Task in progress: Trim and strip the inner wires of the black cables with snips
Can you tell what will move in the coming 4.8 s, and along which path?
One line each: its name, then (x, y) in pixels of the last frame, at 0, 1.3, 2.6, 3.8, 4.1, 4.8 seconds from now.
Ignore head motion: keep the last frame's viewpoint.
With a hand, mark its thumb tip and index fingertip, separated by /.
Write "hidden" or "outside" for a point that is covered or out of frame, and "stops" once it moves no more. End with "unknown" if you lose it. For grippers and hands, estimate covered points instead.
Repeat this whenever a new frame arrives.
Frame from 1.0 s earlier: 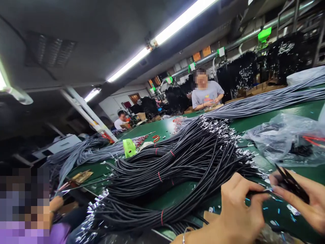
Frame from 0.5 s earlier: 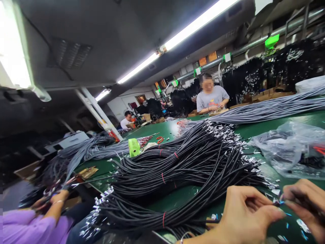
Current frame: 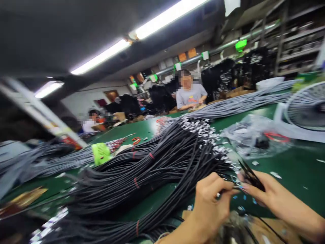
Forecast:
black thread snips: hidden (259, 176) (264, 190) (267, 196) (267, 188) (268, 198)
black multi-core cable: (227, 190) (230, 185) (225, 183) (227, 186) (232, 187) (232, 188)
left hand: (235, 188)/(239, 193) (236, 187)/(238, 198) (233, 185)/(229, 198) (230, 188)/(233, 194) (235, 189)/(235, 203) (235, 191)/(237, 199)

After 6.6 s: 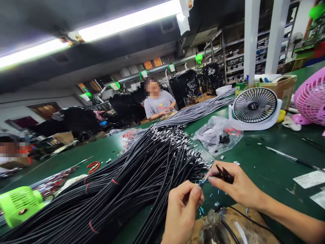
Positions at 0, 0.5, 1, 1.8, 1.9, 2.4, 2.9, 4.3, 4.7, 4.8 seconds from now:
black thread snips: (225, 175) (228, 175) (220, 176) (222, 190) (219, 196) (223, 186) (206, 186) (211, 167) (213, 169) (213, 169)
black multi-core cable: (199, 186) (204, 187) (207, 192) (201, 187) (196, 183) (203, 184) (178, 174) (209, 217) (208, 214) (208, 214)
left hand: (201, 185)/(201, 206) (205, 188)/(206, 200) (206, 189)/(208, 207) (202, 183)/(200, 204) (197, 181)/(196, 202) (203, 182)/(203, 202) (182, 167)/(186, 177) (203, 210)/(200, 211) (191, 205)/(179, 182) (191, 204)/(178, 182)
right hand: (208, 178)/(208, 183) (212, 179)/(212, 185) (213, 185)/(216, 195) (210, 191)/(204, 193) (210, 192)/(203, 190) (209, 181)/(204, 184) (204, 186)/(202, 184) (210, 172)/(206, 166) unknown

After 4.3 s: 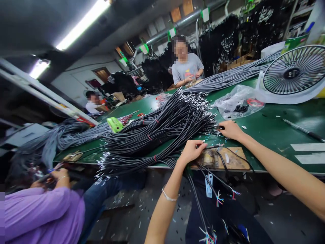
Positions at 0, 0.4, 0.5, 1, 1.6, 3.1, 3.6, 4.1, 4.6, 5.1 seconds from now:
black thread snips: (220, 127) (221, 129) (222, 130) (215, 137) (214, 141) (229, 123) (229, 124) (229, 122) (229, 118) (232, 123)
black multi-core cable: hidden hidden hidden hidden (187, 134) (210, 124) stops
left hand: (206, 145)/(204, 146) (199, 142)/(194, 128) (199, 142)/(193, 129) (198, 142)/(194, 129) (185, 138)/(188, 131) (216, 123)/(218, 128) (216, 121)/(215, 129) (215, 127)/(216, 127) stops

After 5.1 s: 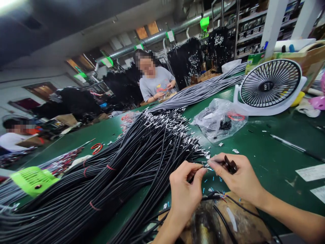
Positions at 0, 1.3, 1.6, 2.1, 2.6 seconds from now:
black thread snips: (230, 165) (223, 162) (222, 164) (219, 169) (219, 168)
left hand: (203, 168)/(206, 173) (197, 171)/(202, 174) (202, 168)/(203, 170) (198, 167)/(199, 169) (198, 168)/(199, 169)
right hand: (210, 162)/(211, 169) (206, 167)/(205, 168) (209, 162)/(204, 160) (207, 166)/(199, 161) (208, 165)/(201, 160)

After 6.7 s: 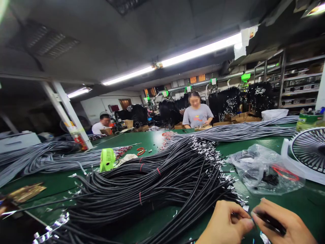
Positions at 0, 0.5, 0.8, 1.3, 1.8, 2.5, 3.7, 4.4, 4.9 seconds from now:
black thread snips: hidden (263, 202) (266, 208) (265, 211) (273, 218) (267, 231) (270, 222) (268, 219) (269, 207)
black multi-core cable: (245, 218) (236, 203) (238, 206) (238, 207) (243, 217) (240, 215) (237, 214) (235, 211) (238, 211)
left hand: (253, 226)/(249, 222) (243, 200)/(243, 213) (246, 204)/(246, 218) (248, 212)/(239, 216) (252, 219)/(242, 230) (234, 210)/(245, 218) (232, 210)/(242, 214) (237, 200)/(235, 229) (244, 213)/(247, 222)

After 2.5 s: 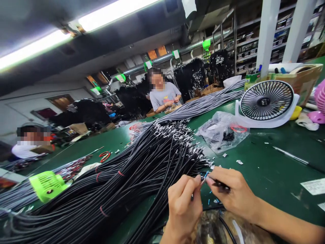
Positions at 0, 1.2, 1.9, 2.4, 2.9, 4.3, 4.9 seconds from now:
black thread snips: (221, 185) (222, 179) (222, 175) (222, 165) (242, 138) (225, 180) (225, 180)
black multi-core cable: (201, 183) (197, 185) (196, 181) (200, 179) (199, 175) (196, 182) (196, 182)
left hand: (196, 181)/(204, 184) (192, 183)/(199, 185) (196, 172)/(197, 196) (205, 178)/(208, 184) (203, 177)/(203, 186) (196, 181)/(197, 189) (197, 181)/(196, 191)
right hand: (207, 181)/(210, 192) (206, 176)/(199, 180) (209, 172)/(204, 174) (207, 173)/(211, 175) (226, 138)/(226, 140) (208, 176)/(200, 178) (208, 175)/(200, 177)

